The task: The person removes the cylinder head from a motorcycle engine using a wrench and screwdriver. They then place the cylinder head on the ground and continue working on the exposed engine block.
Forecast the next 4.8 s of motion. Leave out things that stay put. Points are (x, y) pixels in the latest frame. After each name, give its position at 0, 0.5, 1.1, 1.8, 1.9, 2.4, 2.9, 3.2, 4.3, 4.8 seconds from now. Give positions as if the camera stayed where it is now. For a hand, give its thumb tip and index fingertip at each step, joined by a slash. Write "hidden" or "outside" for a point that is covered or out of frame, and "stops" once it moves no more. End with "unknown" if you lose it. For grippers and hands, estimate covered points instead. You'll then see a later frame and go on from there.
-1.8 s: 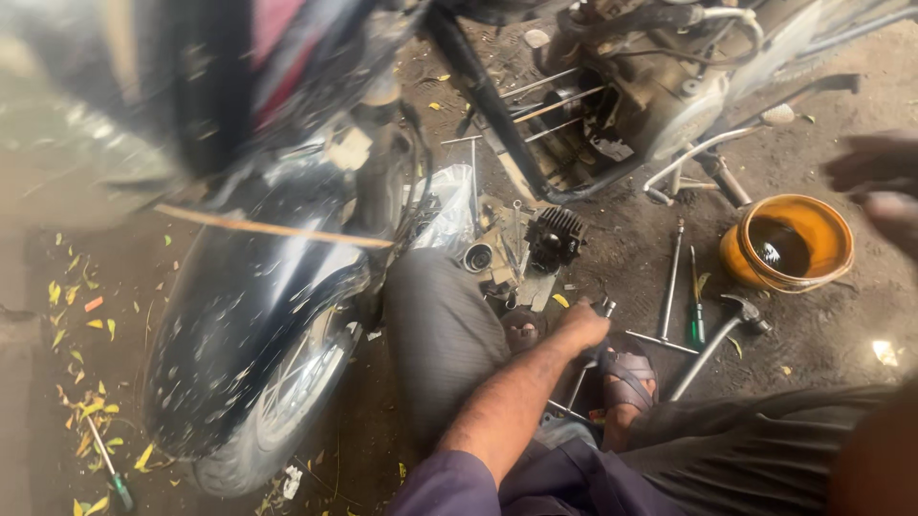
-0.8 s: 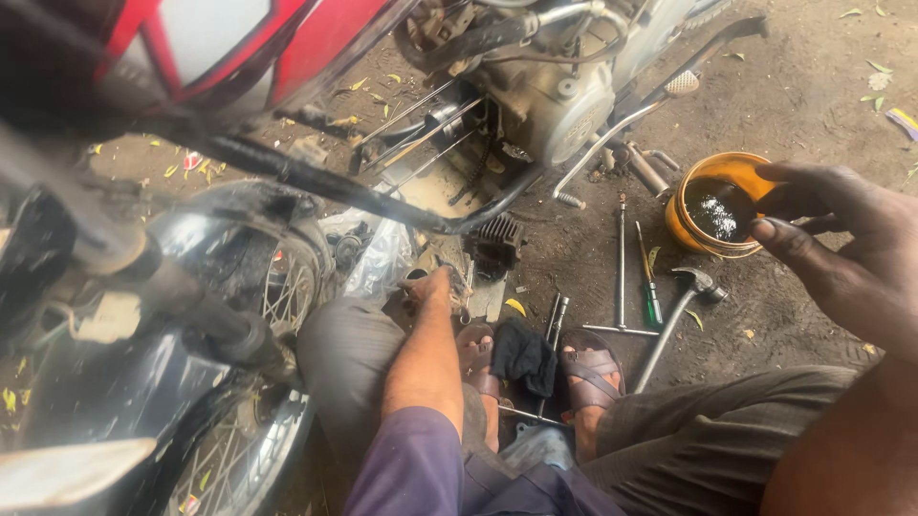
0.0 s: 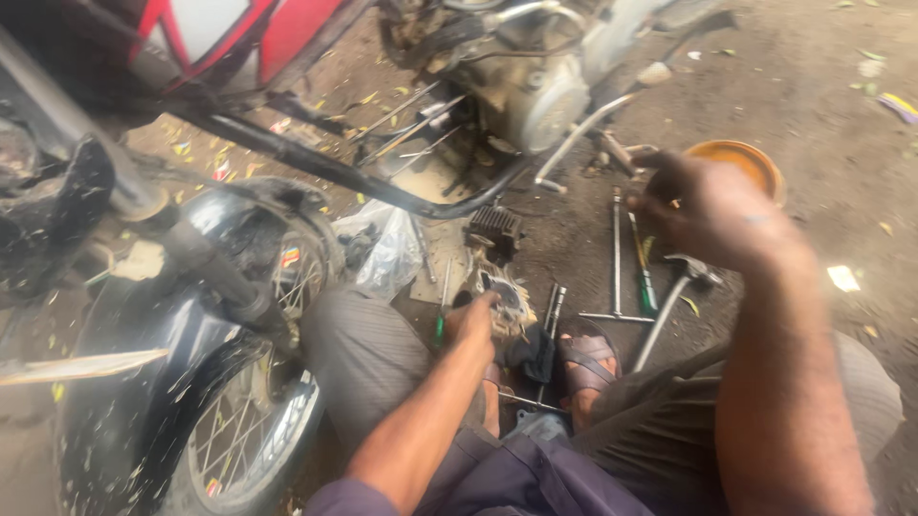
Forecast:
finned cylinder head with intake pipe: (501, 298) (534, 294) (506, 263) (510, 248) (514, 244) (556, 181) (571, 177) (568, 174) (571, 190) (572, 215)
long T-handle socket wrench: (617, 257) (617, 257) (617, 257) (617, 257) (606, 247) (716, 225) (783, 219) (779, 214) (769, 226) (741, 237)
left hand: (496, 294)/(489, 306) (498, 291)/(526, 281) (458, 256)/(488, 240) (461, 239)/(493, 230) (465, 233)/(494, 223) (508, 178)/(538, 172) (531, 162)/(556, 160) (528, 163)/(555, 162) (531, 175)/(556, 172) (541, 198)/(570, 202)
right hand: (642, 211)/(641, 182) (634, 213)/(604, 227) (685, 232)/(696, 235) (599, 315)/(614, 316) (596, 312)/(611, 316) (751, 256)/(747, 258) (880, 285)/(840, 283) (892, 283)/(846, 283) (883, 274)/(842, 278) (842, 268)/(852, 277)

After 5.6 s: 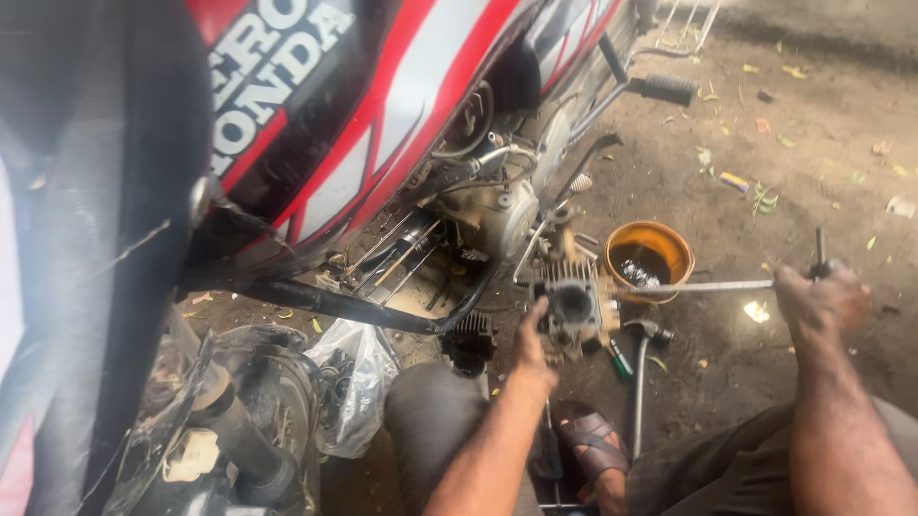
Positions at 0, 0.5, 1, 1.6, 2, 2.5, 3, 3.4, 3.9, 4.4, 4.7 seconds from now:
finned cylinder head with intake pipe: (574, 304) (567, 326) (505, 328) (507, 325) (504, 327) (512, 324) (503, 356) (547, 354) (540, 357) (556, 353) (560, 347)
long T-handle socket wrench: (706, 287) (688, 274) (624, 291) (617, 289) (612, 290) (624, 282) (686, 298) (707, 318) (681, 339) (711, 320) (740, 306)
left hand: (543, 299)/(558, 301) (534, 330)/(550, 335) (481, 333)/(501, 331) (483, 331)/(500, 325) (477, 330)/(496, 323) (485, 336)/(505, 326) (472, 366)/(500, 348) (509, 355)/(537, 343) (506, 354)/(536, 350) (522, 349)/(551, 349) (537, 356)/(556, 356)
right hand: (788, 271)/(809, 277) (745, 240)/(768, 234) (676, 266)/(696, 265) (670, 259)/(684, 256) (679, 257)/(687, 252) (686, 248)/(698, 243) (779, 271)/(769, 271) (767, 289)/(762, 289) (753, 321)/(747, 323) (757, 289)/(755, 294) (739, 274)/(746, 280)

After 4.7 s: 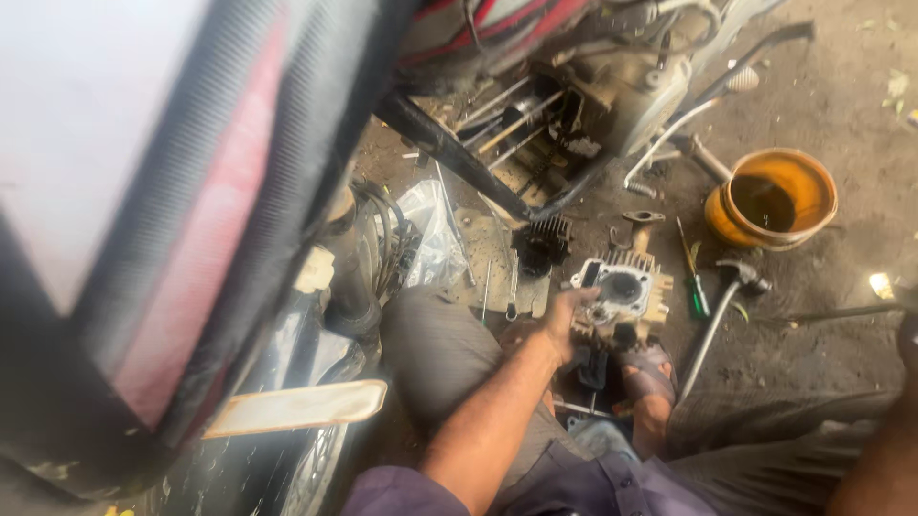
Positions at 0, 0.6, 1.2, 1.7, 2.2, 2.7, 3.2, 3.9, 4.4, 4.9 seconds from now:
finned cylinder head with intake pipe: (621, 292) (567, 346) (577, 339) (579, 344) (581, 357) (585, 367) (588, 377) (584, 378) (581, 380) (585, 372)
long T-handle socket wrench: (839, 314) (731, 348) stops
black finned cylinder block: (542, 244) (594, 215) (605, 182) (644, 174) (654, 193) stops
round metal piston: hidden hidden (530, 256) (530, 256) (537, 262) (477, 245) (411, 226) stops
thin green-handled screwdriver: (486, 291) (486, 291) (486, 291) (486, 291) (486, 291) (486, 291) (486, 291) (498, 304) (539, 265) (590, 222)
small steel spanner: hidden hidden hidden hidden hidden hidden (517, 264) (517, 264) (569, 251) (577, 236)
left hand: (593, 292)/(611, 300) (566, 330)/(524, 320) (580, 345)/(532, 316) (592, 360)/(552, 321) (593, 385)/(572, 339) (593, 401)/(577, 356) (590, 405)/(579, 356) (574, 407)/(567, 354) (574, 406)/(569, 355) (579, 404)/(576, 346)
right hand: (850, 280)/(851, 289) (553, 269)/(575, 226) (557, 238)/(566, 227) (612, 226)/(654, 202) (543, 273)/(550, 255) (478, 258)/(488, 244) (551, 267)/(553, 268) (494, 332)/(486, 319) (534, 279)/(529, 273) (560, 258)/(569, 249)

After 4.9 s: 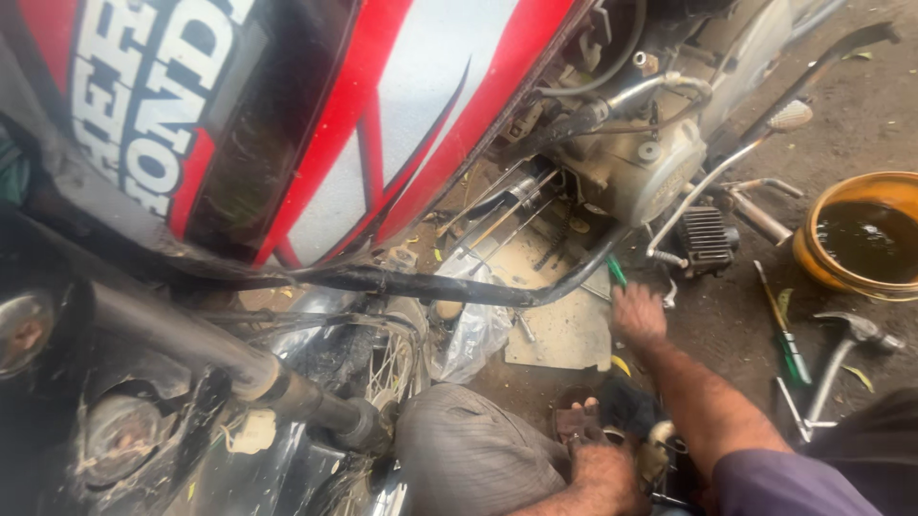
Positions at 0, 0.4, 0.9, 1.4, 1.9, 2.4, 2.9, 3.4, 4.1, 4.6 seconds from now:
finned cylinder head with intake pipe: (645, 459) (647, 457) (635, 461) (603, 438) (613, 354) (605, 364) (605, 364) (605, 364) (610, 359) (607, 373)
black rag: (627, 406) (627, 406) (653, 413) (677, 421) (631, 441) (667, 442) (689, 435) (684, 437) (669, 448) hidden
thin green-handled screwdriver: (622, 284) (626, 263) stops
flat beige metal plate: (559, 315) (559, 315) (559, 315) (592, 354) (609, 359) stops
small steel spanner: (623, 287) (626, 273) (631, 254) (631, 254) (631, 254) (631, 254) (631, 254) (631, 254) hidden hidden
left hand: (644, 499)/(635, 423) (645, 493)/(637, 413) (659, 481)/(633, 438) (607, 428)/(566, 383) (604, 355)/(580, 345) (657, 366)/(657, 360) (710, 420)/(674, 382) (674, 403)/(642, 384) (626, 304)/(594, 301) (618, 317)/(576, 312)
right hand: (615, 305)/(624, 292) (636, 268)/(642, 254) (601, 351)/(616, 349) (681, 370)/(695, 363) (639, 421)/(655, 408) (673, 412)/(681, 386) (682, 442)/(672, 401) (665, 431)/(679, 416) (784, 363)/(805, 368) (638, 304)/(649, 310)

